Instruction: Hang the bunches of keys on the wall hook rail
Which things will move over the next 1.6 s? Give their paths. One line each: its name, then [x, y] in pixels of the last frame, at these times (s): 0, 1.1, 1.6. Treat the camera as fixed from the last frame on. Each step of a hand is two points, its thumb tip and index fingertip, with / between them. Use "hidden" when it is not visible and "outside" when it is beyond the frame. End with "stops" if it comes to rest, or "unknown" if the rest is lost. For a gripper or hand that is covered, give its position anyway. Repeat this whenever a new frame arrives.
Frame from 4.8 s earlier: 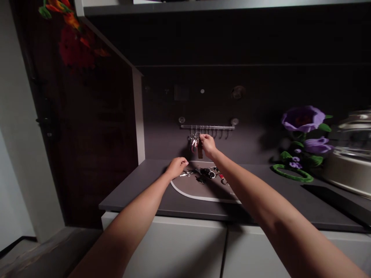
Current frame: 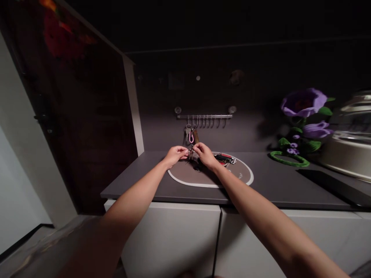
small bunch of silver keys: [191, 154] [197, 131] [197, 133]
right hand: [194, 147]/[194, 149] [198, 124]/[198, 125] [198, 129]/[199, 129]

